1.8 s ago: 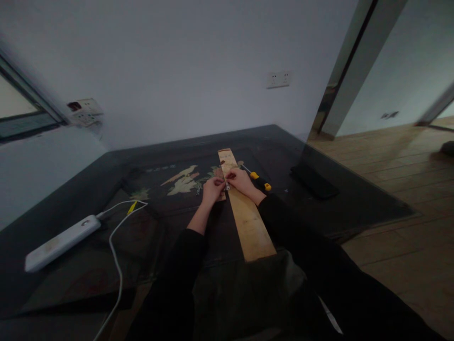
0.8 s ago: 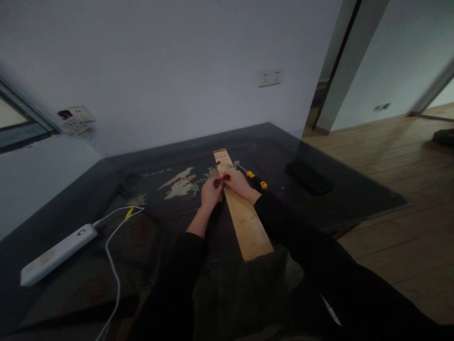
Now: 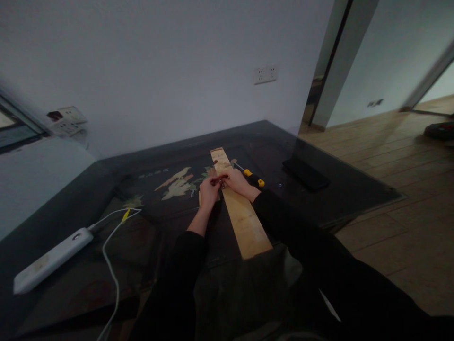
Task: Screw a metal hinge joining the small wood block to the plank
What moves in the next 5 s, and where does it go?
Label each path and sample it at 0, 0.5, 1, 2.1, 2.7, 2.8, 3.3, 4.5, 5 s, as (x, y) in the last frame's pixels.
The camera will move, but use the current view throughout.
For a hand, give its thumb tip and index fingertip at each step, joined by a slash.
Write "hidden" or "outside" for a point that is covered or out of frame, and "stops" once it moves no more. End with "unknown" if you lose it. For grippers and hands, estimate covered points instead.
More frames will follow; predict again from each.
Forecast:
yellow and black screwdriver: (250, 175) (249, 175) (249, 175) (248, 160) (248, 161) (247, 160) (219, 154) (215, 155) (210, 155)
right hand: (223, 180)/(217, 179) (238, 171)/(234, 166) (251, 183)/(250, 171) (256, 152)/(260, 148) (255, 153)/(259, 148) (254, 152)/(257, 148) (218, 150)/(212, 138) (199, 152)/(204, 144) (188, 145)/(196, 139)

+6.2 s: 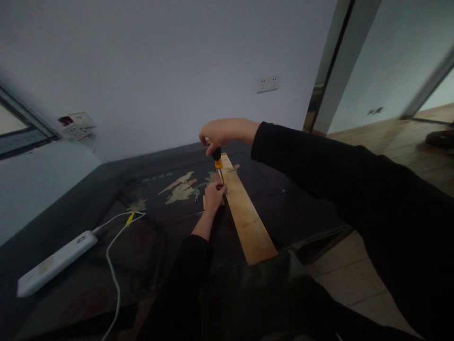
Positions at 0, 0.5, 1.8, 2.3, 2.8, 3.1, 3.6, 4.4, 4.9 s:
yellow and black screwdriver: (218, 161) (220, 161) (224, 161) (230, 159) stops
right hand: (205, 156)/(207, 146) (204, 154)/(209, 145) (215, 152)/(215, 148) (222, 150)/(222, 146) (228, 144)/(229, 143) (229, 143)/(231, 143) (228, 144)/(230, 143) (230, 153)/(226, 150) (227, 152)/(226, 147)

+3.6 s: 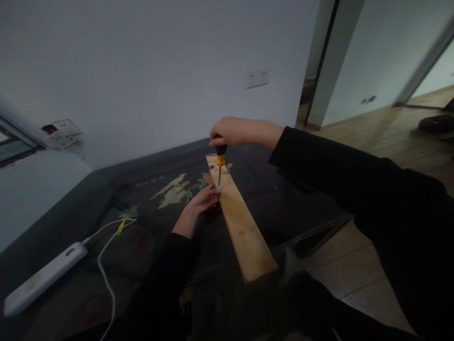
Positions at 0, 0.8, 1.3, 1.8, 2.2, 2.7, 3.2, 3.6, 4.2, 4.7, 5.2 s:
right hand: (211, 145)/(215, 144) (213, 155)/(210, 151) (211, 154)/(211, 148) (206, 153)/(211, 146) (203, 142)/(213, 138) (208, 145)/(211, 141) (210, 150)/(210, 143) (202, 139)/(214, 139) (207, 137)/(217, 139) (213, 150)/(215, 149) (215, 156)/(213, 148)

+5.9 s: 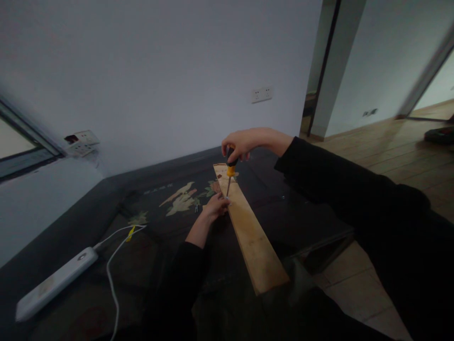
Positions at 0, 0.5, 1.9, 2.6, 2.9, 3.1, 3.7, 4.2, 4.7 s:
right hand: (225, 164)/(223, 157) (217, 154)/(227, 150) (223, 161)/(225, 156) (225, 162)/(223, 158) (220, 153)/(227, 153) (220, 156)/(227, 155) (220, 155)/(228, 154) (220, 153)/(227, 152) (227, 158)/(227, 157)

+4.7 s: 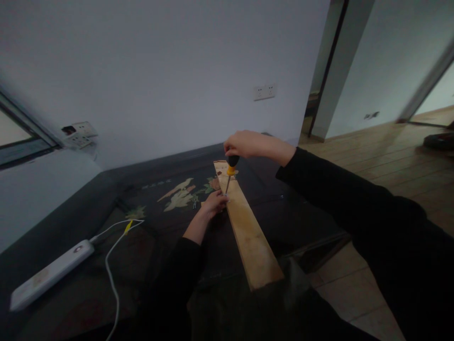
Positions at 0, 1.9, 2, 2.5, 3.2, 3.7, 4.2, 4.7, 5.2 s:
right hand: (227, 154)/(227, 153) (220, 153)/(229, 152) (224, 158)/(226, 154) (221, 150)/(230, 152) (217, 150)/(229, 154) (226, 158)/(223, 158) (228, 160)/(223, 157) (217, 161)/(223, 159) (215, 160)/(223, 160)

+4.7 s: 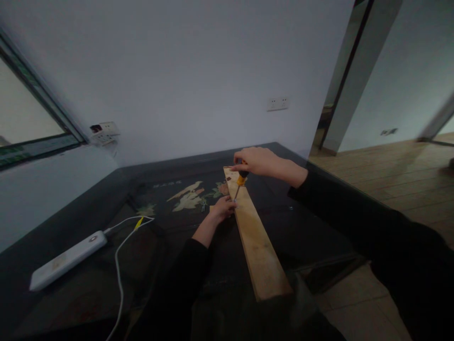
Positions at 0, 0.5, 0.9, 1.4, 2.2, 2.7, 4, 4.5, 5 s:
right hand: (232, 167)/(237, 166) (231, 166)/(237, 167) (241, 175)/(234, 170) (231, 166)/(240, 164) (236, 171)/(233, 164) (230, 160)/(240, 162) (237, 160)/(244, 161) (239, 169)/(236, 166) (230, 163)/(241, 162)

